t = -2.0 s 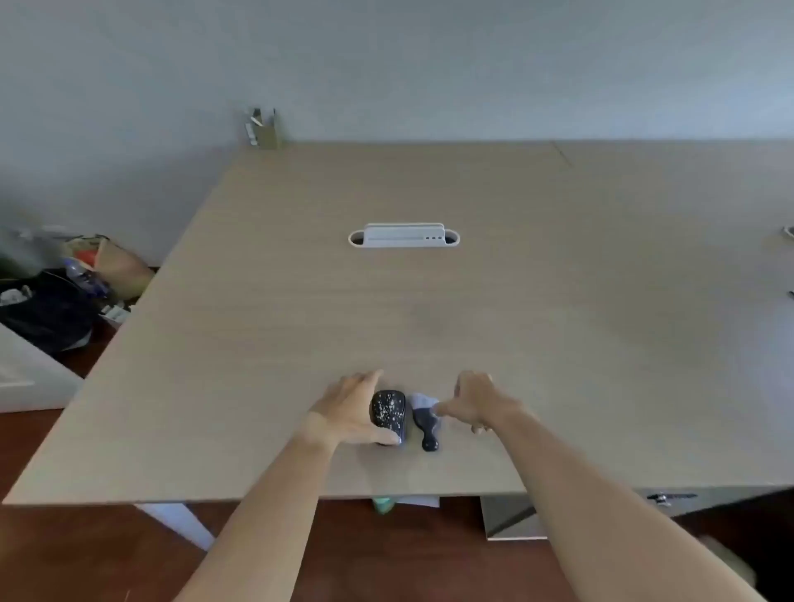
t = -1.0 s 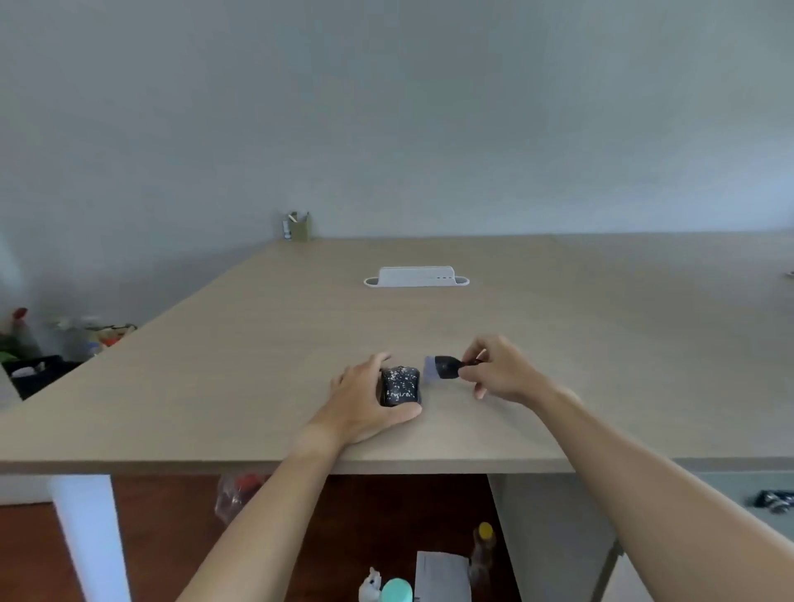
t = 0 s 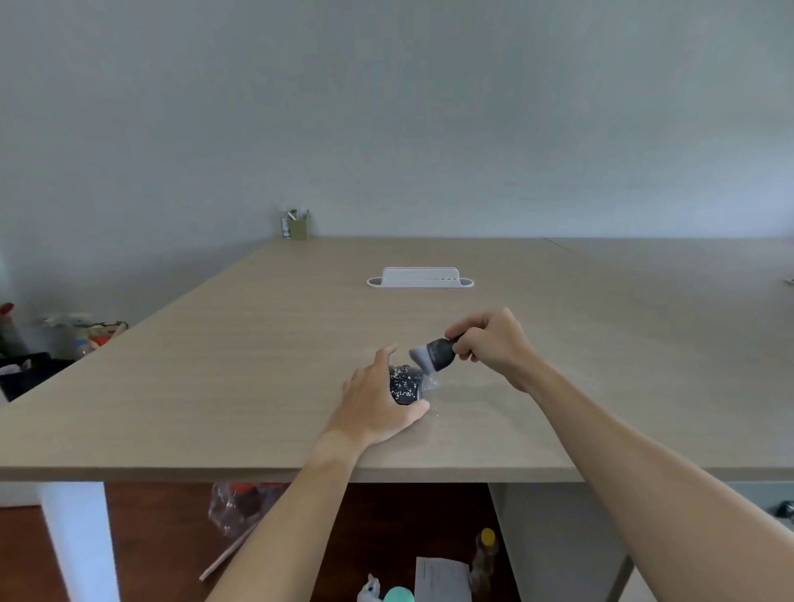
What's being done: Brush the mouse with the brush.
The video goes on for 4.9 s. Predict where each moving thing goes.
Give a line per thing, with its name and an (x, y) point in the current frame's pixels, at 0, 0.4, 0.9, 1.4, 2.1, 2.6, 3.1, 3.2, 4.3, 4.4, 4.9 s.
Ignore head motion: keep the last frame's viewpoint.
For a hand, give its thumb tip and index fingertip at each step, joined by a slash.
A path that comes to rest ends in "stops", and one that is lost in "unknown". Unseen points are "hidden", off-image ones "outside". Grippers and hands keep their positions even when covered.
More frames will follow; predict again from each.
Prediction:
left hand: (428, 400)/(397, 345) (423, 399)/(391, 344) (424, 384)/(395, 356) (417, 391)/(383, 346) (398, 390)/(383, 345) (422, 394)/(391, 349) (414, 394)/(393, 355) (413, 393)/(394, 354) (398, 399)/(393, 349) stops
right hand: (462, 350)/(449, 344) (467, 349)/(452, 347) (465, 357)/(449, 351) (461, 359)/(443, 356) (465, 352)/(449, 349) (467, 357)/(450, 356) (467, 353)/(457, 358) (475, 346)/(462, 350) (464, 341)/(464, 354) (453, 338)/(454, 344) (451, 351)/(453, 363)

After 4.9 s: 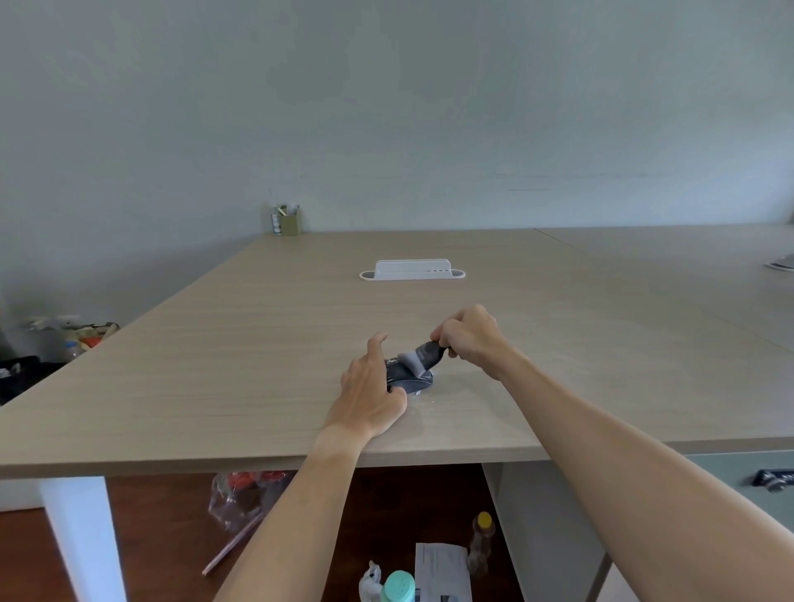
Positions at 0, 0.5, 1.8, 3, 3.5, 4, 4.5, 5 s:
left hand: (389, 389)/(387, 334) (394, 390)/(384, 332) (383, 384)/(394, 346) (423, 376)/(401, 359) (421, 380)/(386, 341) (413, 382)/(389, 337) (412, 383)/(392, 336) (419, 384)/(384, 329)
right hand: (445, 339)/(447, 350) (448, 332)/(455, 335) (451, 330)/(456, 343) (452, 340)/(453, 351) (463, 347)/(456, 356) (456, 337)/(443, 343) (449, 345)/(437, 353) (454, 340)/(451, 352)

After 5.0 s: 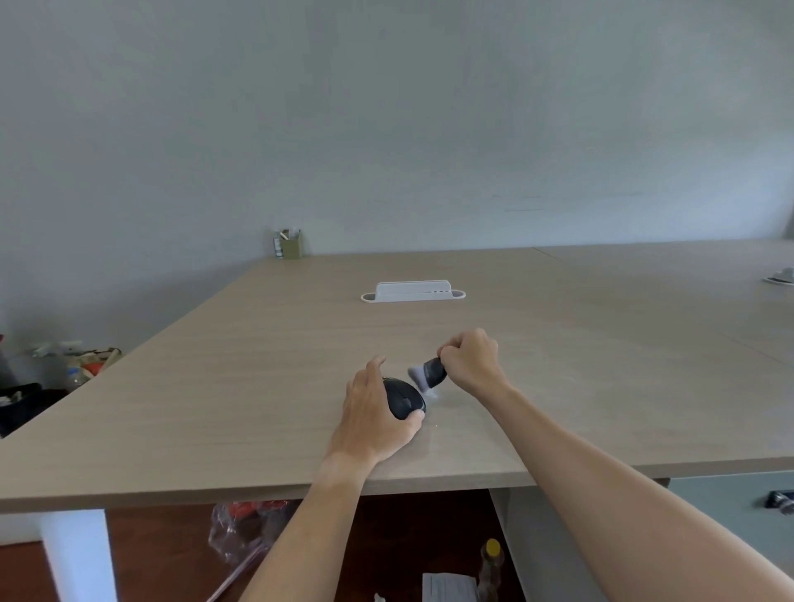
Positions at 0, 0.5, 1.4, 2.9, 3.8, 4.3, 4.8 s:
small black brush with grey bristles: (433, 372) (415, 374) (426, 373) (428, 373) (410, 372) (425, 374) (432, 380)
left hand: (421, 409)/(385, 353) (423, 407)/(382, 354) (419, 402)/(378, 352) (407, 408)/(384, 359) (401, 408)/(381, 357) stops
right hand: (455, 364)/(452, 375) (438, 361)/(438, 368) (448, 363)/(449, 365) (456, 374)/(449, 368) (436, 357)/(427, 367) (448, 360)/(434, 351) (459, 377)/(443, 366)

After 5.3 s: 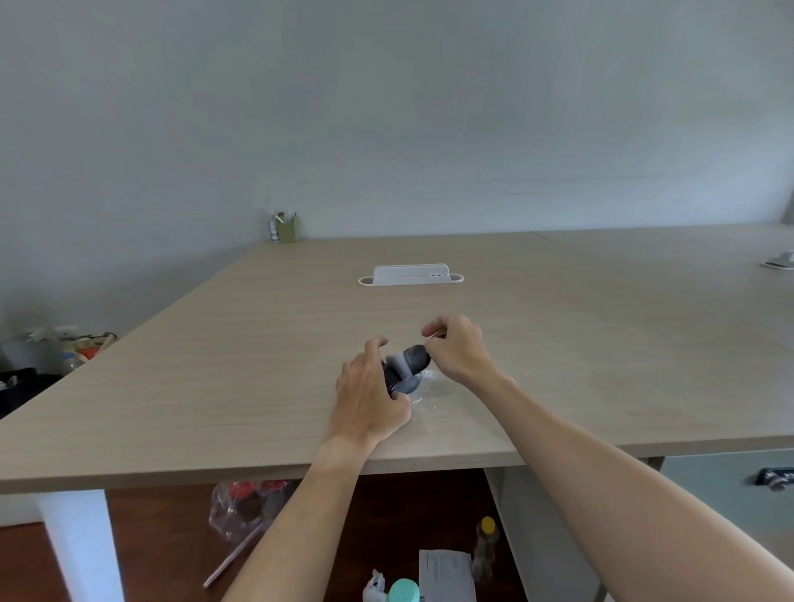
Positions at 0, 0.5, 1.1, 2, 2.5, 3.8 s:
left hand: (392, 393)/(386, 342) (387, 393)/(386, 341) (389, 394)/(385, 342) (421, 380)/(385, 354) (417, 388)/(388, 368) (409, 390)/(375, 339)
right hand: (439, 344)/(425, 334) (439, 337)/(427, 325) (448, 345)/(434, 332) (443, 342)/(431, 332) (454, 354)/(441, 345) (434, 343)/(422, 341)

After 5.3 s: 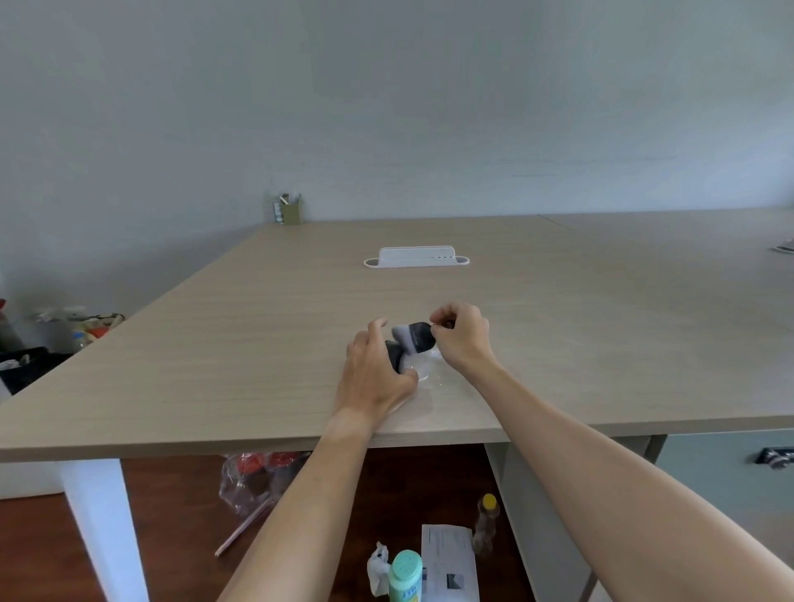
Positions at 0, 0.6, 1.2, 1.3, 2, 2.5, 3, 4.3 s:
small black brush with grey bristles: (421, 336) (419, 347) (417, 345) (417, 345) (413, 339) (427, 337) (409, 325) (426, 336)
right hand: (444, 330)/(429, 322) (446, 347)/(433, 337) (441, 343)/(433, 336) (440, 342)/(430, 337) (435, 321)/(425, 314) (446, 317)/(435, 311) (436, 308)/(430, 306) (451, 320)/(438, 310)

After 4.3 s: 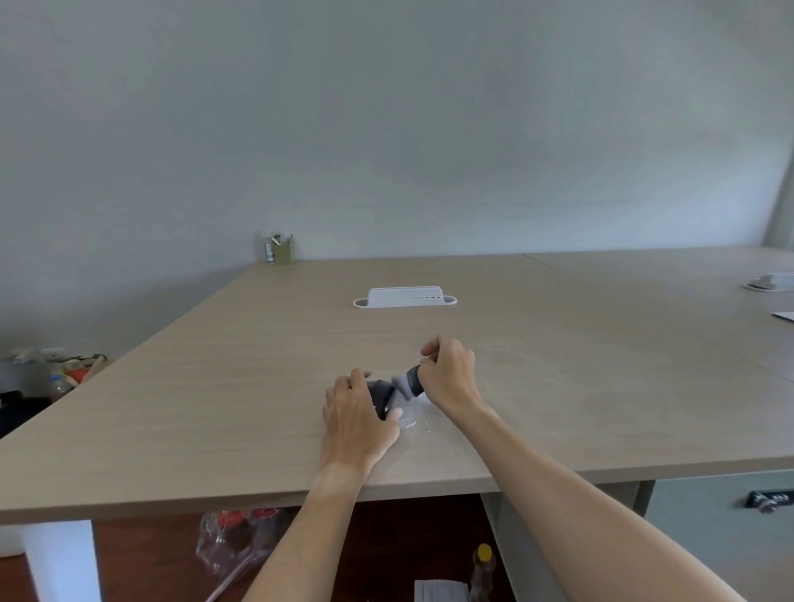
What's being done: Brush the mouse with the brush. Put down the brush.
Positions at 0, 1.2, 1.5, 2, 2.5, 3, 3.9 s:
small black brush with grey bristles: (413, 381) (403, 379) (401, 380) (402, 396) (425, 390) (414, 377) (423, 397)
left hand: (396, 408)/(369, 375) (399, 412)/(379, 380) (399, 413)/(378, 383) (395, 413)/(383, 392) stops
right hand: (437, 365)/(424, 355) (424, 359)/(411, 351) (423, 361)/(409, 350) (419, 375)/(412, 366) (442, 373)/(432, 367) (439, 367)/(424, 359) (435, 405)/(423, 410)

